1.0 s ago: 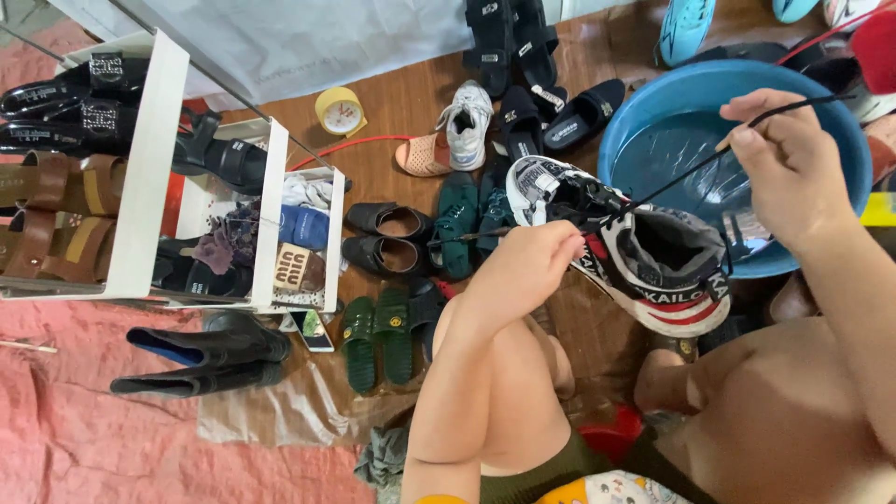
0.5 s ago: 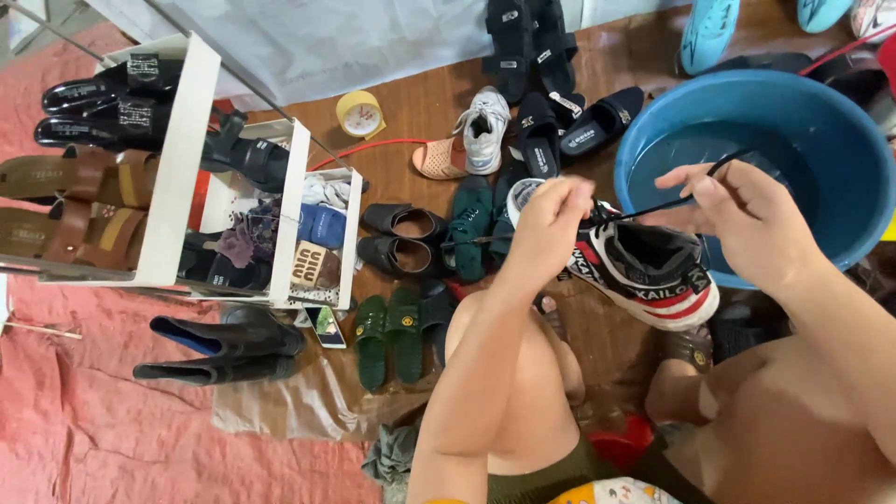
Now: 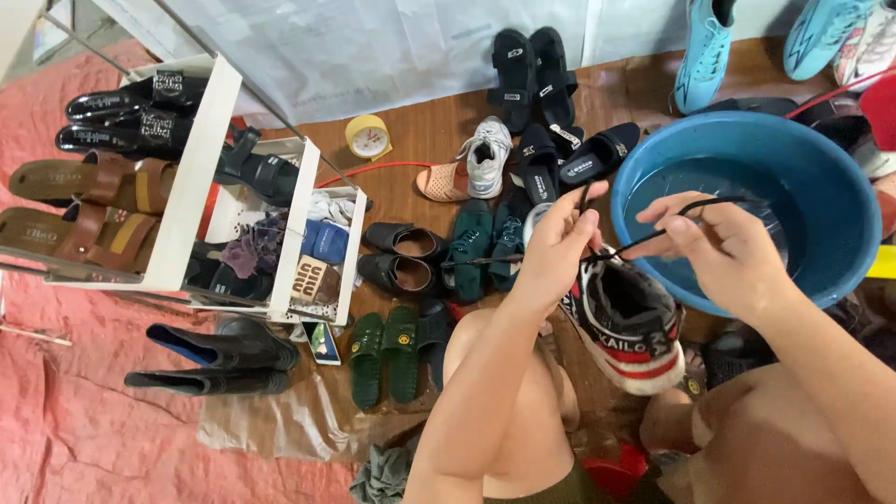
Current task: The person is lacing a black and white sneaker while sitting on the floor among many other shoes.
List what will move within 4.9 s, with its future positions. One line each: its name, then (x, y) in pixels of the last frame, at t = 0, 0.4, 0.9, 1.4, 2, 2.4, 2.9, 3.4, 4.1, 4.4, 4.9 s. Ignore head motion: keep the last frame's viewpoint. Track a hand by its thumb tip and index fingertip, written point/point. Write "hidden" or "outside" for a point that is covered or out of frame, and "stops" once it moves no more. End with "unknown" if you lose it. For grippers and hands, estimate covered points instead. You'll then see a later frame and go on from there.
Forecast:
black and white sneaker with red heel and black lace: (610, 305) (601, 298) (600, 312) (548, 266) (583, 307) (583, 287) (586, 298) (592, 313) (601, 287) (608, 299) (611, 291)
left hand: (591, 217)/(602, 187) (624, 237)/(632, 221) (622, 243)/(627, 238) (582, 219)/(592, 221) (608, 235)/(606, 240) (602, 223)/(603, 236) (563, 195)/(580, 217) (634, 240)/(598, 234) (593, 206)/(620, 216) (606, 216)/(613, 247) (607, 251)/(605, 243)
right hand: (674, 221)/(661, 230) (665, 218)/(651, 223) (671, 201)/(664, 207) (678, 222)/(668, 209) (625, 242)/(612, 237) (606, 253)/(602, 248) (594, 249)/(591, 256) (610, 254)/(607, 275) (604, 246)/(601, 245) (615, 249)/(612, 252) (627, 242)/(622, 249)

